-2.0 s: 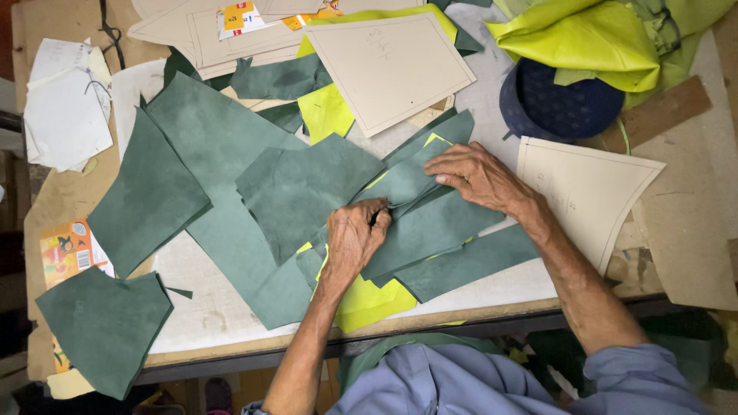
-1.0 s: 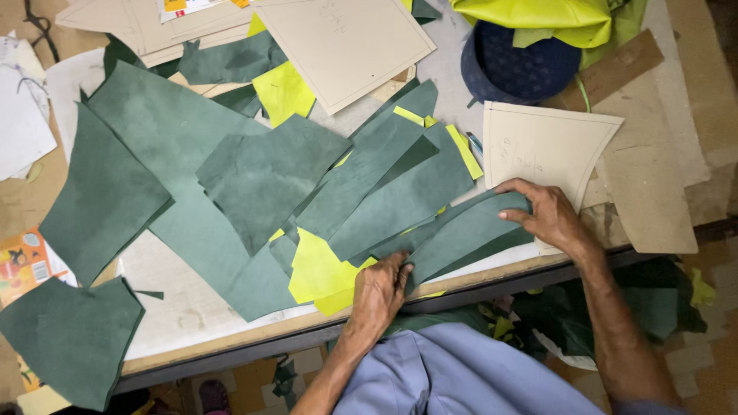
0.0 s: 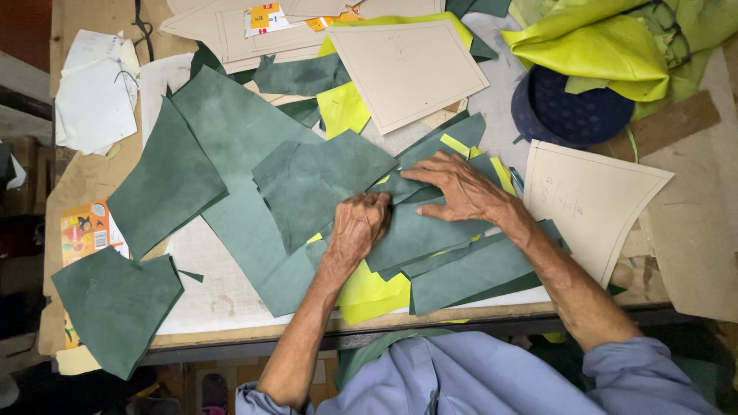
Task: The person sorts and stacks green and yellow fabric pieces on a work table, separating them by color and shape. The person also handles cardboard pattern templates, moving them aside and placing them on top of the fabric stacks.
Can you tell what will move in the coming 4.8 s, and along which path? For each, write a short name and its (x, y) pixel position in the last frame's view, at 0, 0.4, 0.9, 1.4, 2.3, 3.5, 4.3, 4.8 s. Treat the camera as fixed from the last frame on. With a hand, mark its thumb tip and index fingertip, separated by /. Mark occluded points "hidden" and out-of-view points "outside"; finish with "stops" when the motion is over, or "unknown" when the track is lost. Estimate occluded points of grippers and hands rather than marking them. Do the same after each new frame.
long green fabric strip: (413, 179) (470, 254) (464, 280) stops
wide green fabric rectangle: (421, 234) (421, 234) (421, 234) (434, 219) (397, 245) (265, 286) (251, 283) (251, 283)
small tapered green fabric piece: hidden hidden hidden hidden (377, 204) (377, 204) (417, 194) (373, 208)
small tapered green fabric piece: hidden hidden hidden hidden hidden (457, 220) (457, 220) (426, 216)
left hand: (385, 207)/(388, 196) (415, 264)/(421, 241) (372, 261)/(363, 246) (386, 265)/(376, 243) (340, 263)/(333, 267) (207, 309)/(196, 305) (414, 233)/(410, 208) (369, 202)/(371, 191)
right hand: (420, 213)/(406, 175) (500, 242)/(499, 228) (504, 207)/(517, 188) (494, 200)/(503, 192) (460, 231)/(463, 211) (337, 291)/(332, 261) (459, 222)/(480, 199) (447, 223)/(469, 206)

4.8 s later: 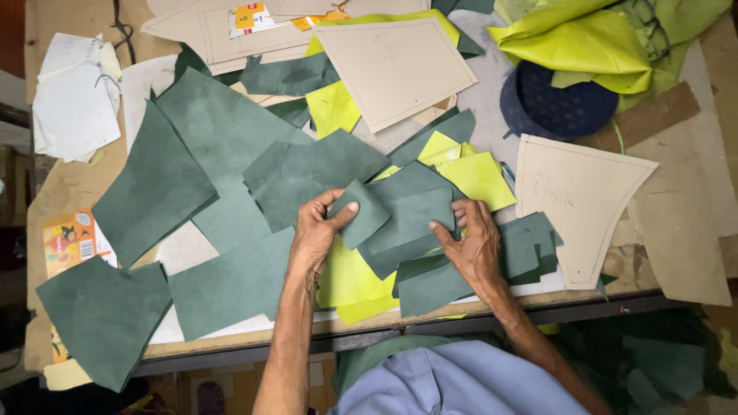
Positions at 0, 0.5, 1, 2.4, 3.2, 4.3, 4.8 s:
small tapered green fabric piece: (361, 211) (352, 220) (188, 236) (180, 190) stops
small tapered green fabric piece: (413, 219) (419, 220) (442, 216) (105, 328) (125, 321) stops
left hand: (357, 204)/(359, 193) (327, 232)/(325, 218) (152, 254)/(143, 240) (59, 337)/(44, 319) (191, 274)/(184, 257) (107, 361)/(73, 354) (73, 314)/outside
right hand: (433, 226)/(454, 209) (432, 222)/(452, 201) (450, 218)/(455, 215) (311, 290)/(307, 272) (410, 285)/(407, 265) (237, 315)/(233, 300) (260, 339)/(259, 328)

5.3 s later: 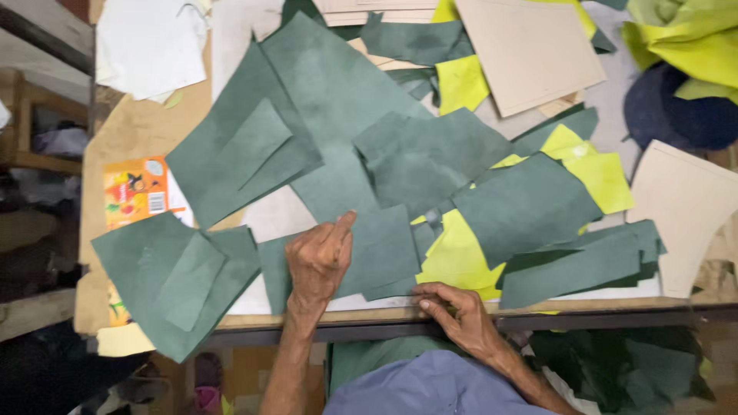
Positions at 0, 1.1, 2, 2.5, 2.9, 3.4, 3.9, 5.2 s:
curved green fabric panel: (525, 207) (530, 205) (249, 321) (192, 303) (226, 297) stops
curved green fabric panel: hidden hidden (518, 225) (518, 225) (562, 228) (561, 222) (561, 221) (157, 289)
left hand: (340, 225)/(350, 214) (506, 253)/(506, 231) (182, 351)/(169, 342) (185, 297)/(148, 285) (504, 232)/(514, 214) (537, 211)/(533, 186) (549, 203)/(550, 182) (349, 261)/(346, 242)
right hand: (426, 304)/(418, 291) (587, 210)/(598, 191) (310, 313)/(306, 285) (350, 307)/(342, 273) (586, 252)/(616, 236) (573, 248)/(608, 231) (571, 246)/(608, 227) (616, 256)/(629, 241)

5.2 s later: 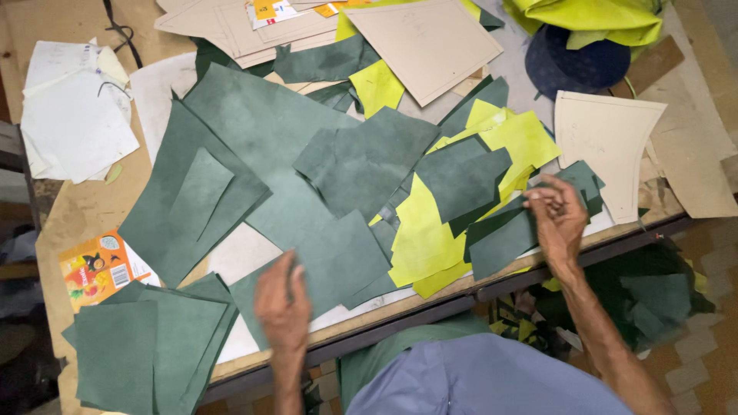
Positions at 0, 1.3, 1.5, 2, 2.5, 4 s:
small tapered green fabric piece: (467, 184) (494, 172) (435, 217) (176, 244) (209, 188) (211, 173)
small tapered green fabric piece: hidden (468, 153) (468, 153) (456, 159) (472, 169) (324, 269)
left hand: (298, 271)/(291, 255) (501, 186)/(495, 170) (445, 221)/(427, 207) (170, 248)/(132, 208) (222, 184)/(179, 142) (300, 282)/(299, 262)
right hand: (533, 194)/(539, 178) (511, 196)/(516, 175) (520, 177)/(520, 166) (472, 160)/(494, 150) (502, 163)/(507, 156) (413, 271)/(400, 243)

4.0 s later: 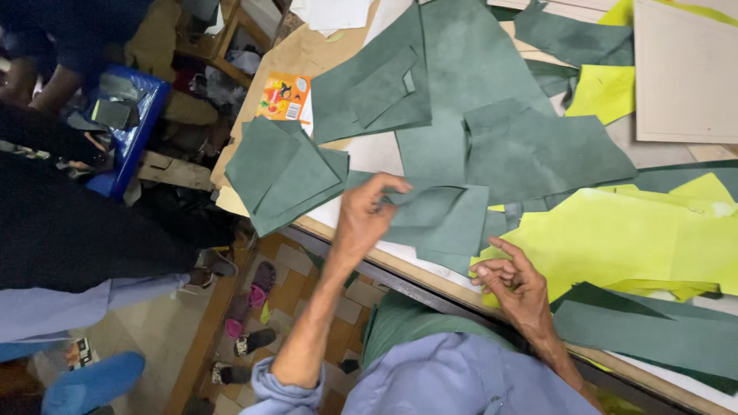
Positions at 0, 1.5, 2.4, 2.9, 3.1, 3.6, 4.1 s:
small tapered green fabric piece: (421, 207) (289, 158) stops
large yellow fabric piece: (617, 236) (617, 236) (639, 235) (659, 243) (714, 263) (310, 173) (283, 166)
left hand: (394, 204)/(406, 188) (384, 193)/(374, 159) (557, 259)/(571, 231) (608, 243)/(616, 183) (607, 242)/(611, 211) (261, 172)/(258, 151) (249, 210)/(257, 184)
right hand: (484, 271)/(492, 241) (563, 299)/(563, 286) outside outside outside (410, 139)/(411, 125) (360, 173)/(341, 157)

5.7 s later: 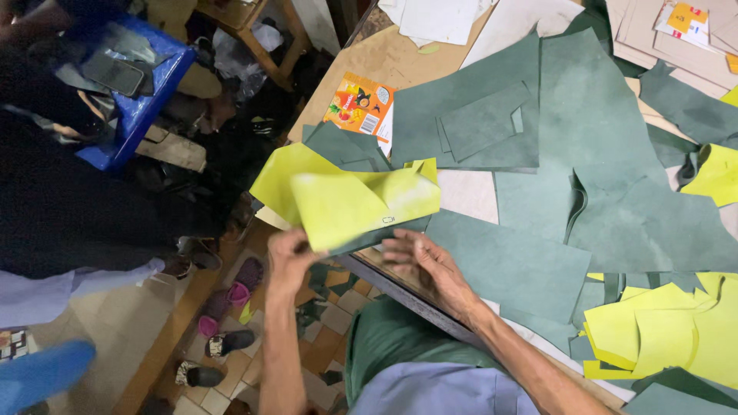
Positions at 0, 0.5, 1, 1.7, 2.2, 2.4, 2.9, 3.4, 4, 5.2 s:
small tapered green fabric piece: (361, 176) (361, 176) (361, 176) (361, 176) (361, 176) (361, 176) (360, 183) (380, 193) (603, 223) (577, 229)
large yellow fabric piece: (340, 198) (348, 217) (461, 211) (545, 215) (584, 200) stops
large flared green fabric piece: hidden hidden hidden hidden (357, 195) (357, 195) (355, 194) (371, 197) (593, 232) (576, 239)
left hand: (332, 242)/(331, 237) (303, 277)/(343, 286) (485, 157)/(482, 128) (478, 108)/(466, 79) (300, 214)/(285, 209) (320, 227)/(294, 217) (319, 199)/(319, 201) (342, 211)/(329, 197) (523, 230)/(510, 201) (548, 122)/(540, 115)
right hand: (420, 242)/(395, 234) (370, 271)/(370, 244) (574, 338)/(590, 291) (521, 322)/(518, 306) (480, 247)/(479, 238) (430, 199)/(445, 167) (406, 206)/(416, 179) (428, 225)/(433, 199) (681, 282)/(727, 257) (557, 306)/(558, 305)

